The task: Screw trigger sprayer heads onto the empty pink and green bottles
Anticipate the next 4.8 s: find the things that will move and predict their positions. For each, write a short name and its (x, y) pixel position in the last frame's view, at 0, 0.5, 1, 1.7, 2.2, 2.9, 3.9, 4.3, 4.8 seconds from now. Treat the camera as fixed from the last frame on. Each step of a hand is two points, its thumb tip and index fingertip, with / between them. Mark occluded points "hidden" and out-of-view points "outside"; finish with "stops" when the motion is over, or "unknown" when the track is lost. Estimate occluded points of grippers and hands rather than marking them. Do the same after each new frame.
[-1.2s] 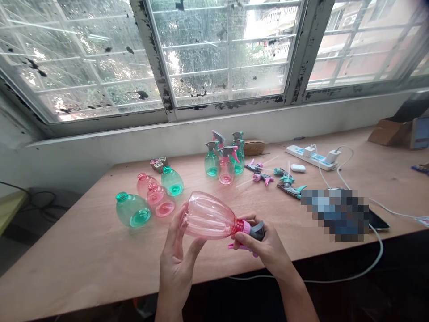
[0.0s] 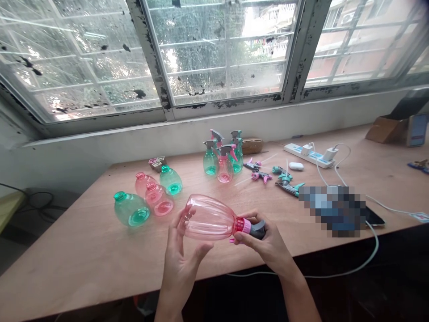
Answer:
pink plastic bottle: (209, 218) (208, 219) (208, 219) (210, 216) (211, 220) (215, 224) (208, 225) (188, 236) (201, 241)
pink and grey trigger sprayer head: (255, 230) (254, 230) (252, 230) (255, 229) (256, 232) (260, 234) (255, 233) (233, 230) (241, 232)
left hand: (208, 236)/(187, 208) (207, 234)/(188, 211) (206, 230)/(187, 208) (201, 233)/(188, 210) (204, 236)/(190, 213) (205, 245)/(188, 216) (196, 244)/(183, 217) (156, 227)/(165, 215) (193, 241)/(181, 219)
right hand: (235, 234)/(239, 223) (234, 233)/(239, 223) (232, 234)/(237, 223) (235, 233)/(239, 224) (237, 238)/(239, 228) (243, 235)/(245, 230) (237, 238)/(239, 230) (234, 229)/(232, 229) (237, 219)/(237, 234)

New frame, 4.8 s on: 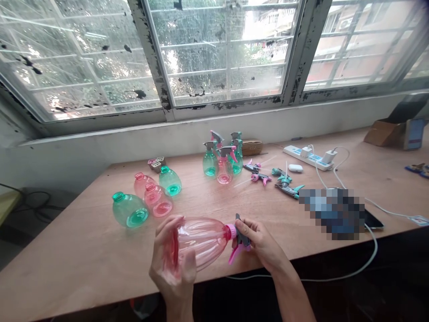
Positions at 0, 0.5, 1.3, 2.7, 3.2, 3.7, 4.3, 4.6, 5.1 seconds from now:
pink plastic bottle: (200, 243) (209, 222) (197, 177) (200, 175) stops
pink and grey trigger sprayer head: (241, 234) (251, 216) (197, 156) stops
pink plastic bottle: (158, 201) (158, 201) (158, 201) (229, 216) (199, 227) (185, 228) (188, 228) (200, 226) (203, 226)
pink and grey trigger sprayer head: (261, 179) (261, 179) (261, 179) hidden (259, 217) (263, 209) (230, 232) (243, 231) (249, 232)
left hand: (192, 243)/(180, 221) (188, 225)/(184, 207) (202, 230)/(196, 217) (240, 228)/(215, 210) (178, 228)/(179, 216) (162, 228)/(162, 219) (163, 233)/(164, 214) (182, 234)/(173, 212) (202, 246)/(173, 213)
right hand: (236, 221)/(236, 237) (254, 209)/(248, 215) (195, 158)/(197, 153) unknown

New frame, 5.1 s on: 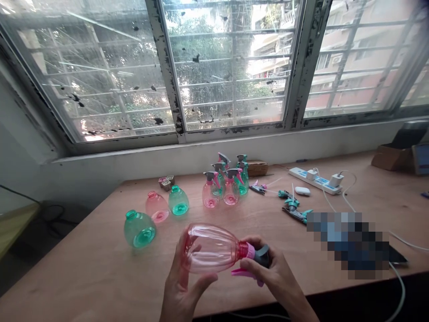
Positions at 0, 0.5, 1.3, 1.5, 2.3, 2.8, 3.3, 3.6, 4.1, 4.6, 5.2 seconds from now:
pink plastic bottle: (212, 248) (207, 253) (210, 239) (206, 244) (209, 244) (207, 242) (211, 239) (203, 246) (203, 246) (205, 244) (208, 244)
pink and grey trigger sprayer head: (259, 257) (258, 264) (257, 253) (255, 258) (258, 256) (257, 256) (259, 254) (253, 259) (252, 262) (254, 259) (258, 259)
left hand: (213, 268)/(186, 232) (196, 267)/(181, 236) (203, 260)/(183, 234) (205, 256)/(181, 237) (210, 263)/(184, 233) (201, 260)/(182, 235) (206, 258)/(187, 231) (203, 256)/(181, 233) (204, 258)/(181, 233) (204, 262)/(181, 233) (205, 256)/(184, 233)
right hand: (239, 261)/(240, 249) (237, 271)/(235, 259) (239, 255)/(236, 248) (237, 260)/(236, 253) (240, 257)/(239, 251) (239, 258)/(239, 251) (240, 257)/(241, 252) (234, 264)/(236, 253) (233, 266)/(234, 257) (234, 262)/(236, 254) (238, 263)/(239, 253)

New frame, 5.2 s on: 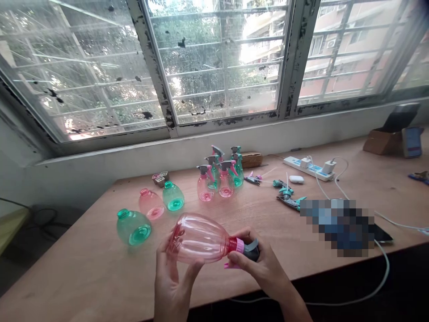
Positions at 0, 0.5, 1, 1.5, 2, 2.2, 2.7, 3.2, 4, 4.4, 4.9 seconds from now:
left hand: (197, 251)/(176, 229) (202, 253)/(177, 227) (200, 253)/(178, 230) (199, 252)/(178, 229) (198, 252)/(177, 228) (195, 248)/(177, 226) (195, 249)/(178, 227) (194, 251)/(177, 229) (194, 260)/(177, 233) (198, 256)/(175, 230) (203, 252)/(176, 227)

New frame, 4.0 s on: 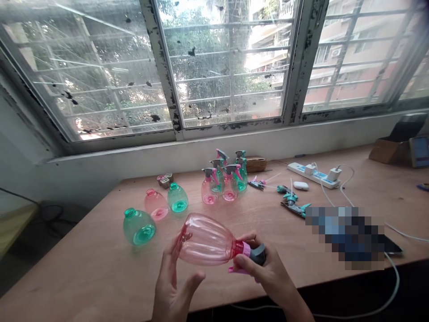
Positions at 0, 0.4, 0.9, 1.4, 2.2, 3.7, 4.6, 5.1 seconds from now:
left hand: (200, 260)/(183, 234) (204, 257)/(182, 230) (209, 254)/(183, 228) (201, 255)/(179, 234) (204, 258)/(185, 231) (202, 248)/(186, 229) (208, 248)/(186, 228) (209, 253)/(188, 226)
right hand: (236, 257)/(238, 249) (236, 251)/(236, 245) (237, 255)/(238, 248) (235, 260)/(238, 249) (236, 251)/(238, 245) (234, 252)/(237, 246) (235, 253)/(236, 247) (240, 249)/(241, 245)

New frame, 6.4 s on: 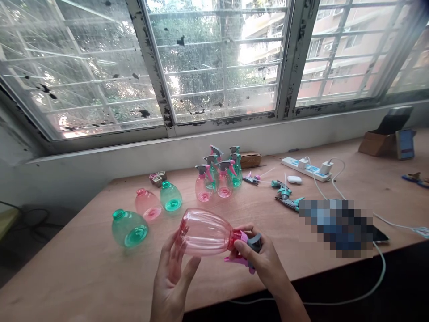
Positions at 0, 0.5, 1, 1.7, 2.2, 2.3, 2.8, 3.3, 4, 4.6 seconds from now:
pink plastic bottle: (205, 233) (202, 238) (202, 238) (203, 232) (201, 236) (204, 235) (205, 234) (204, 244) (208, 241) (210, 239)
pink and grey trigger sprayer head: (251, 244) (249, 247) (249, 246) (250, 246) (247, 249) (250, 248) (252, 248) (250, 254) (253, 250) (253, 248)
left hand: (195, 252)/(179, 230) (200, 254)/(177, 227) (197, 249)/(178, 230) (198, 251)/(177, 228) (193, 248)/(176, 228) (197, 252)/(179, 228) (189, 251)/(179, 235) (186, 254)/(178, 241) (191, 260)/(182, 237) (197, 257)/(184, 232)
right hand: (234, 242)/(235, 237) (230, 249)/(233, 243) (231, 246)/(232, 240) (233, 245)/(234, 240) (229, 250)/(231, 242) (232, 248)/(233, 242) (235, 248)/(237, 242) (233, 258)/(236, 251) (236, 252)/(238, 248) (236, 247)/(236, 244)

